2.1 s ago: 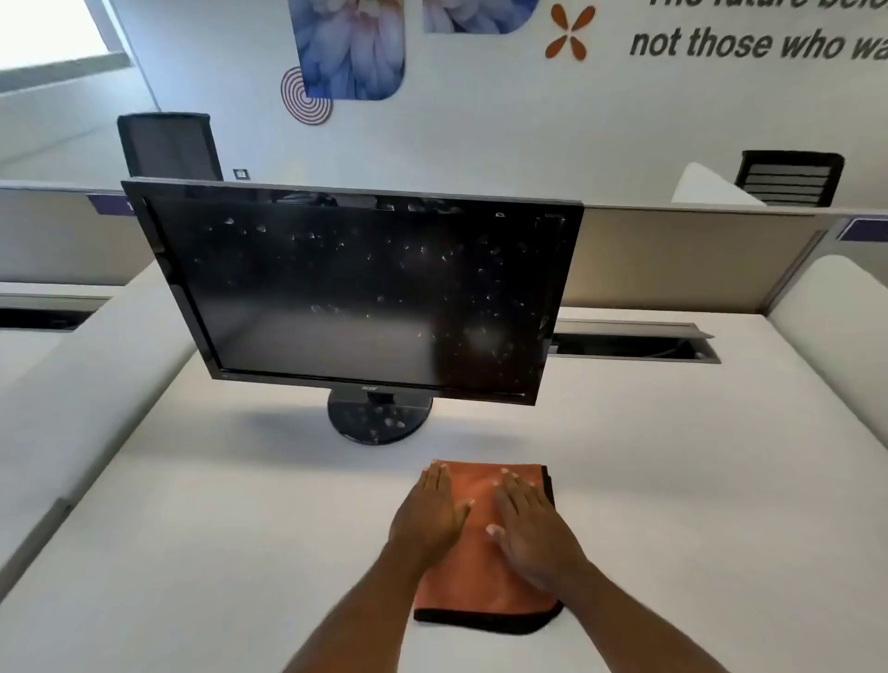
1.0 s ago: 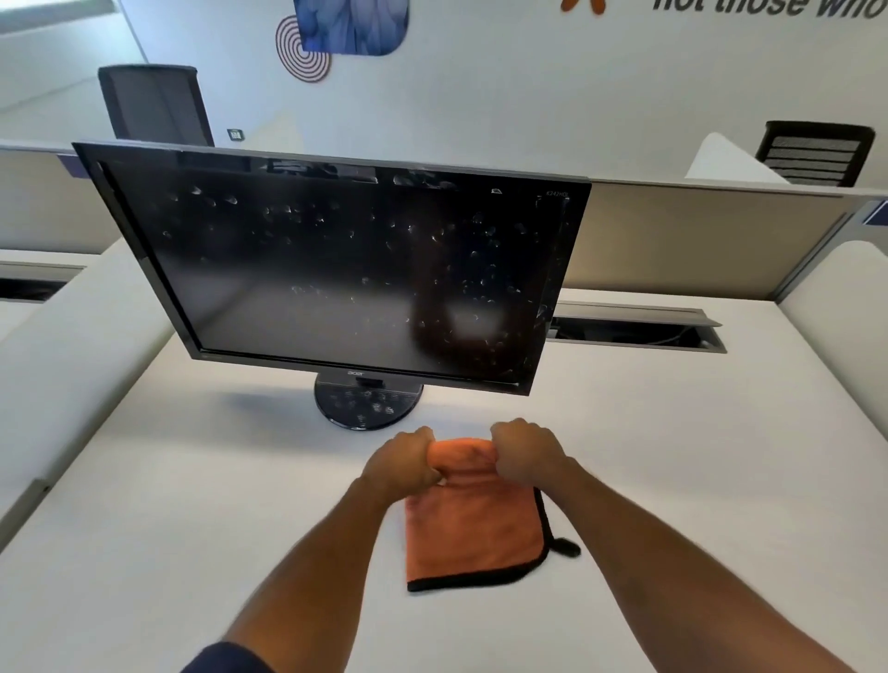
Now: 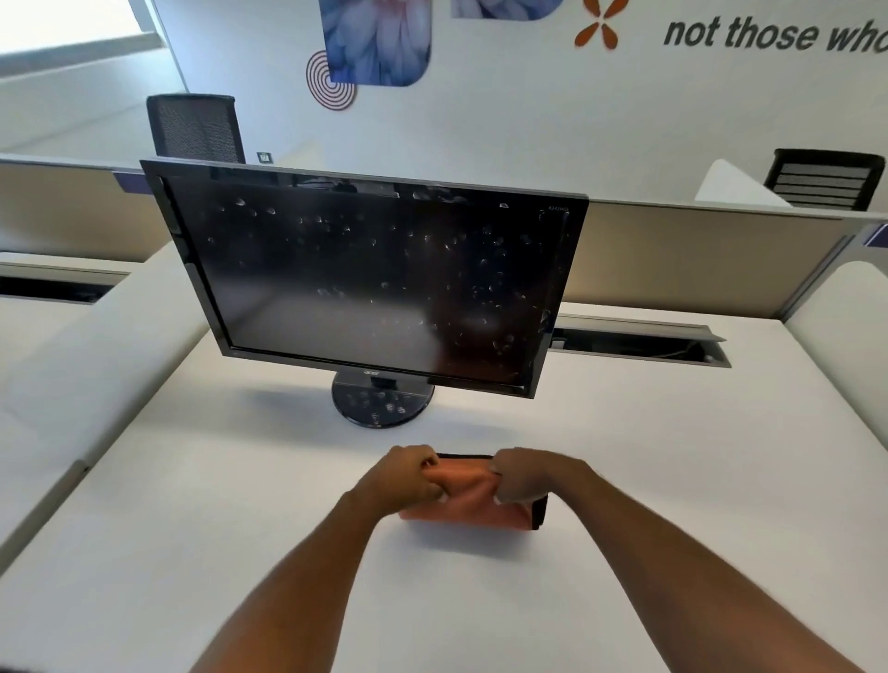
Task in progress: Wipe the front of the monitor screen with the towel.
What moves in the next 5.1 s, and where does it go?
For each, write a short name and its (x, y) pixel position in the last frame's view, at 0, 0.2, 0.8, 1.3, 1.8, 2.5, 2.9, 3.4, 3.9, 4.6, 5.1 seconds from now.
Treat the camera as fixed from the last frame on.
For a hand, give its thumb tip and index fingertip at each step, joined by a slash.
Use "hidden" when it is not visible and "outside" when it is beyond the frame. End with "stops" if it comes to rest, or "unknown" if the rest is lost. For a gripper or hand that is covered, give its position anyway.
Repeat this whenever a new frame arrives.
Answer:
orange towel with black trim: (469, 495) (465, 479) (464, 488) (467, 473) (430, 454) (446, 377) (477, 219) (426, 250) (489, 229) (528, 232) (442, 220)
left hand: (444, 499)/(438, 474) (433, 454)/(415, 415) (436, 472)/(411, 473) (447, 433)/(449, 420) (441, 391)/(452, 418) (418, 314)/(434, 326) (386, 178)/(379, 136) (376, 195)/(393, 174) (383, 177)/(398, 173) (400, 169)/(407, 173) (383, 168)/(397, 185)
right hand: (499, 495)/(497, 487) (498, 454)/(499, 447) (501, 471)/(489, 455) (448, 460)/(451, 440) (420, 418)/(424, 400) (450, 372)/(476, 340) (463, 250)/(514, 197) (371, 276)/(389, 223) (449, 238)/(501, 181) (509, 252)/(525, 172) (405, 247)/(417, 182)

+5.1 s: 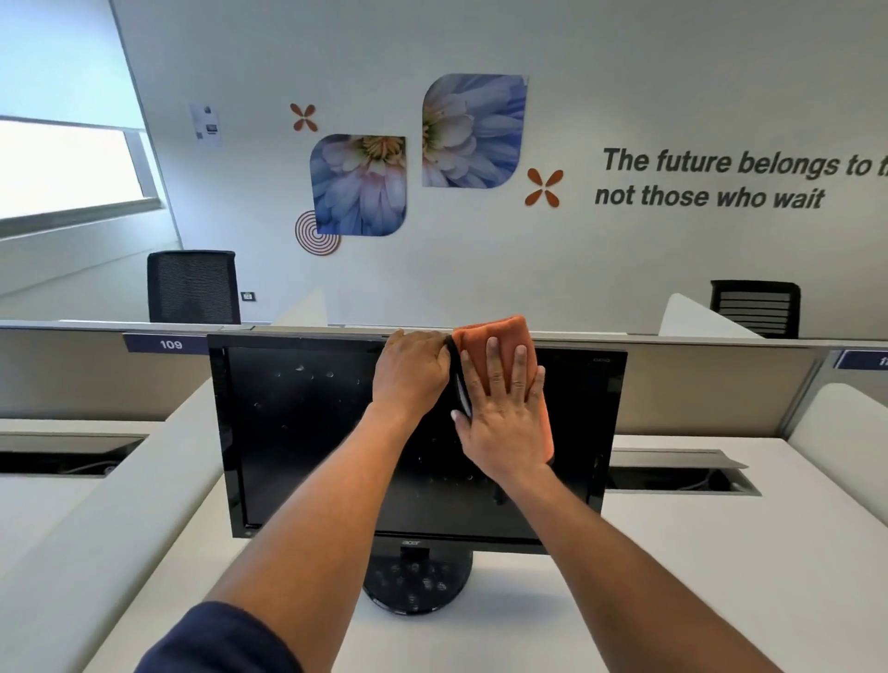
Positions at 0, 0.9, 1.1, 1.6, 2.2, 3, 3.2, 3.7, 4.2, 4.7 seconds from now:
orange towel with black trim: (505, 389) (546, 404) (550, 409) (550, 413) (558, 490) (487, 438) (486, 510) (514, 408) (538, 474) (575, 409)
left hand: (442, 341)/(450, 353) (455, 326)/(454, 336) (457, 329)/(456, 341) (454, 328)/(452, 342) (458, 329)/(458, 337) (452, 329)/(454, 336) (452, 328)/(455, 337) (452, 329)/(453, 341) (454, 330)/(457, 337) (456, 331)/(458, 332)
right hand: (459, 411)/(473, 351) (507, 404)/(539, 368) (507, 400)/(539, 364) (516, 413)/(531, 368) (532, 488)/(545, 460) (445, 464)/(428, 417) (471, 541)/(434, 496) (478, 411)/(486, 366) (510, 483)/(507, 438) (560, 387)/(595, 356)

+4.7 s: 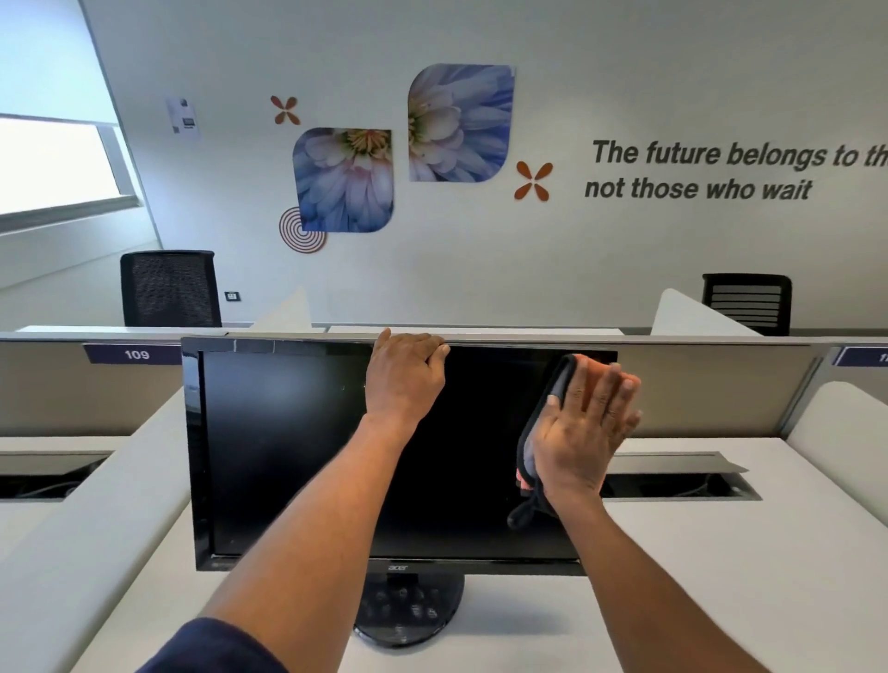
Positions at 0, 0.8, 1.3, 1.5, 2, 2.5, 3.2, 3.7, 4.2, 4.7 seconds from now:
orange towel with black trim: (572, 423) (565, 430) (540, 448) (531, 445) (506, 518) (547, 552) (577, 584) (497, 550) (553, 589) (546, 596)
right hand: (555, 399)/(592, 365) (555, 396)/(587, 370) (520, 441)/(511, 381) (525, 434)/(535, 390) (475, 538)/(464, 489) (523, 586)/(508, 521) (563, 635)/(558, 549) (478, 583)/(473, 512) (540, 628)/(535, 553) (521, 599)/(581, 557)

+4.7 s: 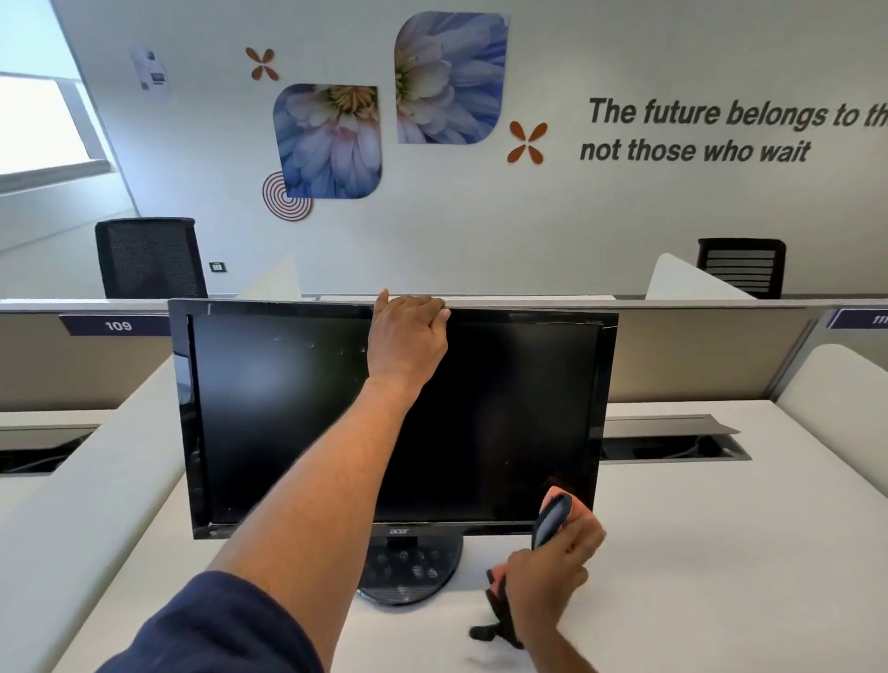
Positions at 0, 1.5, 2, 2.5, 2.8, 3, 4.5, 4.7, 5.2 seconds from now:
orange towel with black trim: (544, 555) (577, 571) (531, 575) (499, 546) (454, 563) (541, 548) (534, 541) (476, 545) (554, 544)
right hand: (519, 558)/(578, 517) (552, 588)/(562, 527) (507, 602)/(525, 523) (503, 546)/(499, 539) (464, 565)/(462, 549) (538, 552)/(540, 531) (547, 527)/(544, 534) (485, 539)/(486, 530) (569, 540)/(588, 526)

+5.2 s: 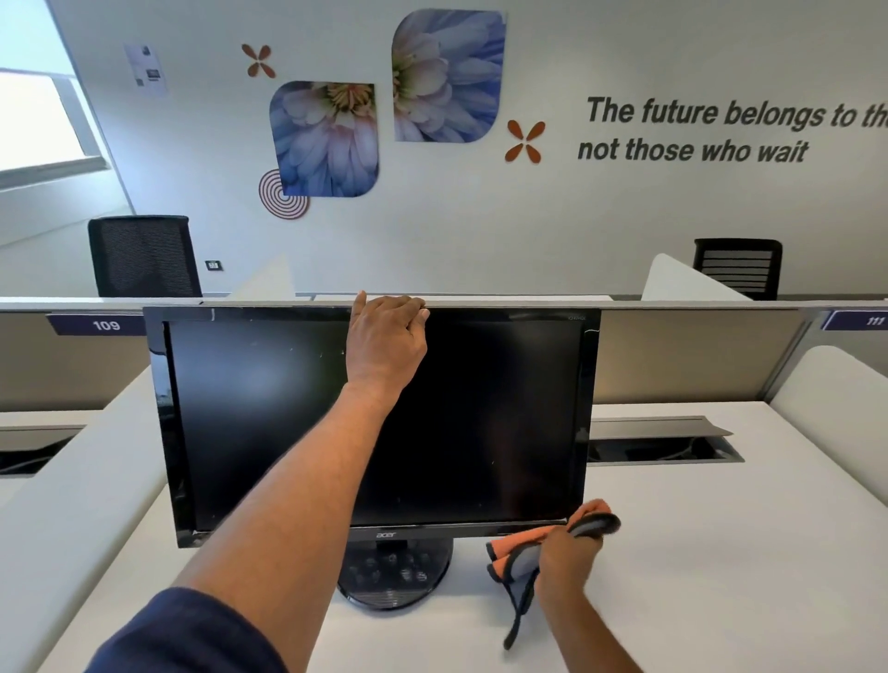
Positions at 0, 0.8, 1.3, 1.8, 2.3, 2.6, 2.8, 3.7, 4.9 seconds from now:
orange towel with black trim: (544, 548) (590, 424) (573, 496) (589, 392) (592, 398) (593, 402) (583, 326) (578, 324) (496, 318)
left hand: (421, 308)/(420, 302) (426, 308)/(427, 305) (428, 309)/(427, 306) (425, 309)/(426, 305) (424, 310)/(426, 306) (426, 311)/(428, 307) (420, 309)/(422, 303) (417, 304)/(392, 321) (386, 308)/(387, 312)
right hand: (558, 544)/(578, 529) (586, 403)/(612, 383) (571, 479)/(586, 464) (595, 373)/(594, 364) unknown

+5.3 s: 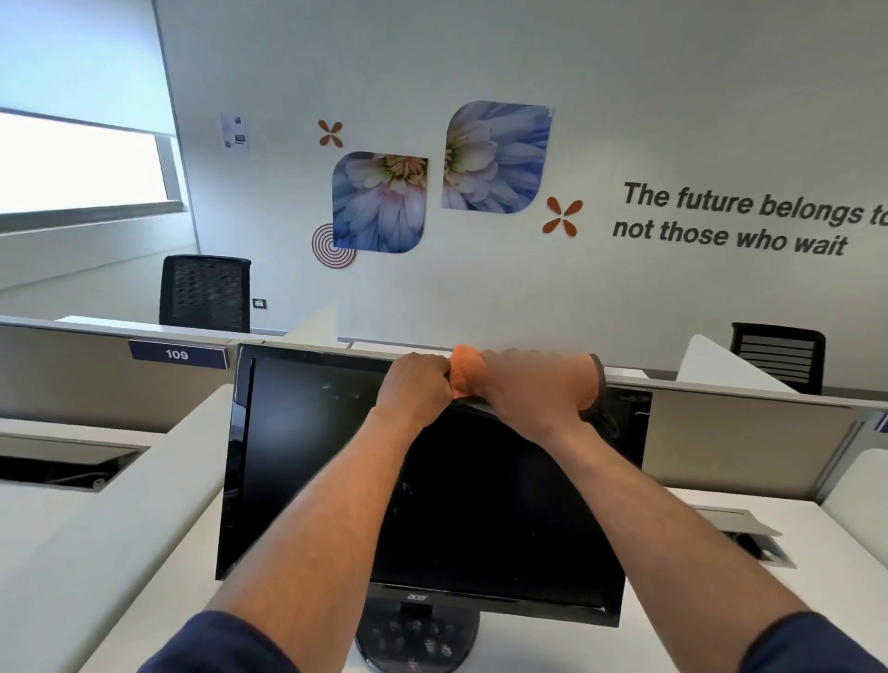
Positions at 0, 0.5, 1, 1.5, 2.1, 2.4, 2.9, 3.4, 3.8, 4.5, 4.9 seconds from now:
orange towel with black trim: (524, 380) (517, 379) (510, 375) (461, 447) (412, 401) (441, 425) (342, 409) (445, 428) (304, 430) (405, 444) (266, 415)
left hand: (449, 374)/(447, 381) (451, 378)/(443, 383) (450, 330)/(443, 370) (500, 409)/(481, 373) (438, 391)/(428, 345) (486, 438)/(477, 374) (380, 418)/(345, 359) (478, 441)/(470, 383) (353, 409)/(303, 376) (447, 444)/(432, 392) (299, 391)/(261, 364)
right hand: (478, 384)/(484, 352) (471, 392)/(482, 353) (519, 318)/(509, 327) (490, 387)/(436, 387) (507, 350)/(519, 351) (512, 371)/(503, 374) (514, 370)/(507, 373) (515, 371)/(509, 375) (516, 369)/(524, 393) (514, 371)/(512, 382) (511, 367)/(519, 388)

